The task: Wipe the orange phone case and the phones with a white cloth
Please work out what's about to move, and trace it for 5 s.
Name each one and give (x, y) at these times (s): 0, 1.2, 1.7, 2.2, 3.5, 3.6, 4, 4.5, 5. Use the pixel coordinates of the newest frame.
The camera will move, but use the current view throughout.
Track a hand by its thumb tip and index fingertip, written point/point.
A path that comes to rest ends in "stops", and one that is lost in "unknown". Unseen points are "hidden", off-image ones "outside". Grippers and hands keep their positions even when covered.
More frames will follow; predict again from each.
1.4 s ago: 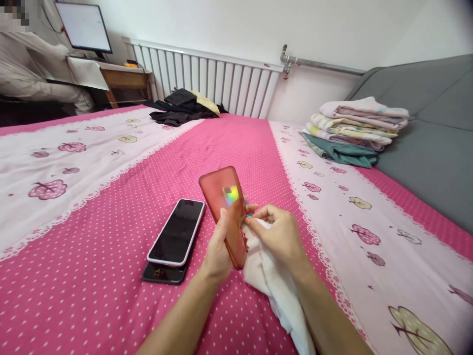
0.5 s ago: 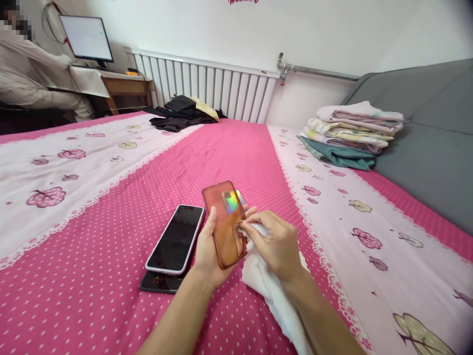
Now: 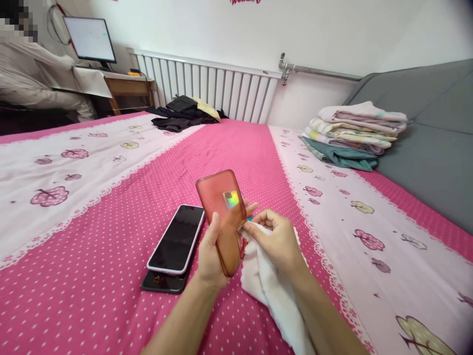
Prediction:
orange translucent phone case: (222, 219) (236, 221) (230, 280) (238, 270) (234, 246) (234, 246) (221, 245) (226, 257) (237, 270)
white cleaning cloth: (272, 286) (285, 288) (283, 301) (283, 295) (277, 294) (277, 294) (282, 300) (270, 295) (273, 299)
left hand: (220, 208)/(250, 202) (191, 213)/(239, 197) (266, 242)/(273, 226) (265, 236)/(268, 212) (241, 224)/(237, 195) (240, 223)/(236, 195) (210, 207)/(226, 192) (208, 206)/(238, 196) (234, 214)/(260, 211)
right hand: (245, 222)/(249, 226) (276, 209)/(274, 220) (256, 224)/(256, 230) (260, 218)/(268, 230) (239, 238)/(254, 245) (239, 239)/(254, 245) (243, 241)/(260, 246) (237, 236)/(237, 237) (261, 214)/(258, 212)

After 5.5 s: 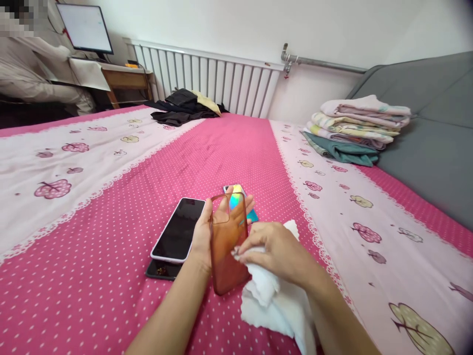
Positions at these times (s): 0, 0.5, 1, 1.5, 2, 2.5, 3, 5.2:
orange translucent phone case: (229, 244) (237, 276) (244, 314) stops
white cleaning cloth: (275, 294) outside outside outside outside outside outside outside
pink polka-dot bed sheet: (218, 184) (218, 184) (218, 184) (218, 184) (218, 184) (201, 257) (197, 276) outside
left hand: (212, 197)/(235, 188) (233, 226)/(249, 234) outside unknown
right hand: (241, 260)/(237, 260) (390, 320)/(380, 307) outside outside outside outside outside outside

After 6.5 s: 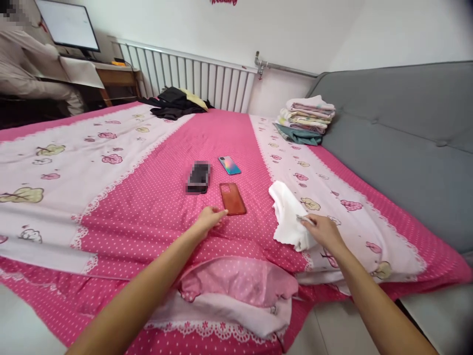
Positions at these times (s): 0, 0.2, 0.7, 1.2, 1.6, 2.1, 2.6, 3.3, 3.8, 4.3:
orange translucent phone case: (232, 198) (232, 199) (213, 179) (213, 185) (213, 186) (215, 186) (215, 184) (204, 178) (187, 191) (181, 190)
white cleaning cloth: (290, 216) (288, 210) (250, 185) (248, 191) (241, 190) (243, 191) (243, 191) (246, 192) (241, 193) (242, 194)
left hand: (227, 206)/(225, 206) (232, 208)/(230, 212) (213, 193)/(212, 188) (210, 198)/(213, 197) (207, 200)/(210, 206) (209, 201)/(212, 204) (209, 201)/(212, 200) (211, 201)/(208, 190) (181, 188)/(193, 180) (190, 199)/(187, 180)
right hand: (303, 220)/(300, 221) (293, 195)/(291, 194) (238, 154)/(235, 151) (216, 186)/(210, 183) (206, 195)/(203, 194) (207, 195)/(204, 196) (208, 192)/(205, 191) (211, 185)/(212, 182) (203, 192)/(198, 195) (202, 196)/(202, 197)

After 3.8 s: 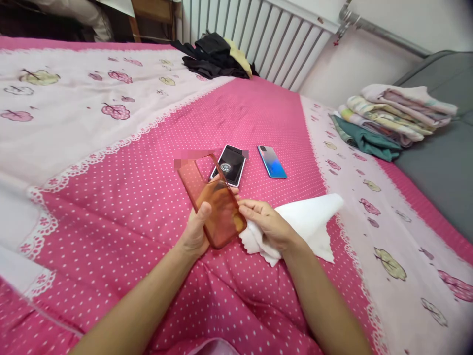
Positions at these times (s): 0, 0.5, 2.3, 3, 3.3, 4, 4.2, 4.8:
orange translucent phone case: (211, 200) (201, 195) (233, 202) (224, 200) (233, 202) (249, 209) (245, 207) (231, 203)
left hand: (205, 201)/(226, 179) (216, 228)/(215, 176) (259, 261)/(245, 191) (257, 247)/(246, 192) (260, 259)/(246, 192) (267, 275)/(260, 197) (264, 266)/(258, 199) (254, 238)/(249, 198)
right hand: (238, 209)/(227, 208) (234, 213)/(232, 210) (242, 208)/(248, 215) (241, 212)/(244, 217) (243, 204)/(245, 212) (255, 196)/(260, 204) (249, 199)/(256, 209) (243, 210)/(248, 215)

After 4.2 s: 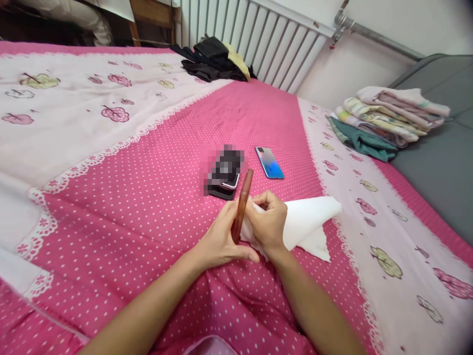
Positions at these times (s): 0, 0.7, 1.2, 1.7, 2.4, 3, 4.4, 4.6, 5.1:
orange translucent phone case: (242, 206) (228, 202) (230, 203) (222, 219) (255, 226) (234, 254) (227, 233) stops
white cleaning cloth: (303, 224) (299, 225) (300, 225) (298, 224) (313, 229) (310, 225) (301, 224) stops
left hand: (260, 264)/(255, 199) (250, 237)/(246, 198) (256, 251)/(250, 194) unknown
right hand: (246, 198)/(253, 208) (240, 210)/(246, 215) (245, 225)/(248, 225) (245, 203)/(241, 203) (281, 192)/(279, 182) (258, 206)/(262, 214) (251, 198)/(260, 209) stops

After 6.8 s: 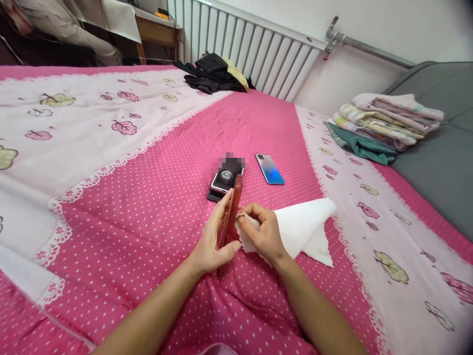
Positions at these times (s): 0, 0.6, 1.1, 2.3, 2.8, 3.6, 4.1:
orange translucent phone case: (231, 222) (237, 221) (242, 221) (235, 216) (233, 234) (241, 247) (242, 250)
white cleaning cloth: (297, 228) (303, 228) (303, 228) (301, 227) (300, 228) (308, 228) (309, 227)
left hand: (242, 243)/(234, 194) (263, 268)/(248, 197) (263, 267)/(251, 204) (261, 253)/(258, 217) (261, 265)/(242, 196) (252, 264)/(263, 219) (254, 278)/(270, 225)
right hand: (239, 218)/(242, 223) (251, 206)/(249, 206) (250, 207)/(255, 208) (254, 228)/(249, 226) (249, 211)/(246, 216) (264, 206)/(262, 199) (263, 207)/(266, 201)

